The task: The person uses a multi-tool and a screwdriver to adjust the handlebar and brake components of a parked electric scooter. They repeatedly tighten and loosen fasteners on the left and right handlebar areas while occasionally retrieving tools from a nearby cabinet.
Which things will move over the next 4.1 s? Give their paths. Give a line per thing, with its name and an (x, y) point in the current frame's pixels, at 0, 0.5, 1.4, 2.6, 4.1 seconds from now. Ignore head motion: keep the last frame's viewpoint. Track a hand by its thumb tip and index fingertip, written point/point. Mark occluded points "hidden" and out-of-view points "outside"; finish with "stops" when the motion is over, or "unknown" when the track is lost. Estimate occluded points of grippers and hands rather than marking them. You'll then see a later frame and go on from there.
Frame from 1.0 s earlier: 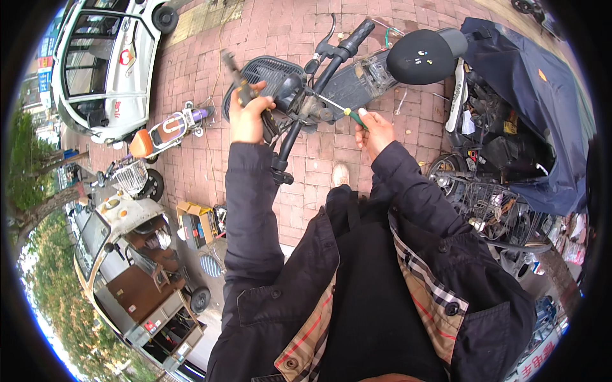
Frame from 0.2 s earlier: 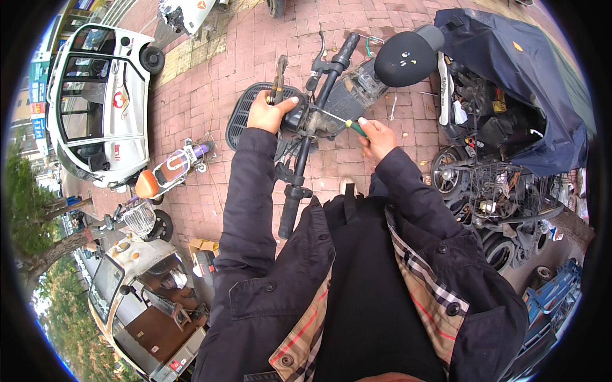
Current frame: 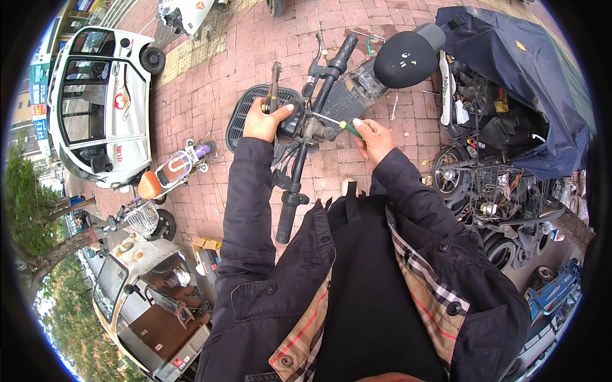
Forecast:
right hand: (357, 121)/(353, 128) (364, 135)/(357, 137) (362, 126)/(350, 134) (349, 134)/(347, 123) (351, 133)/(346, 120)

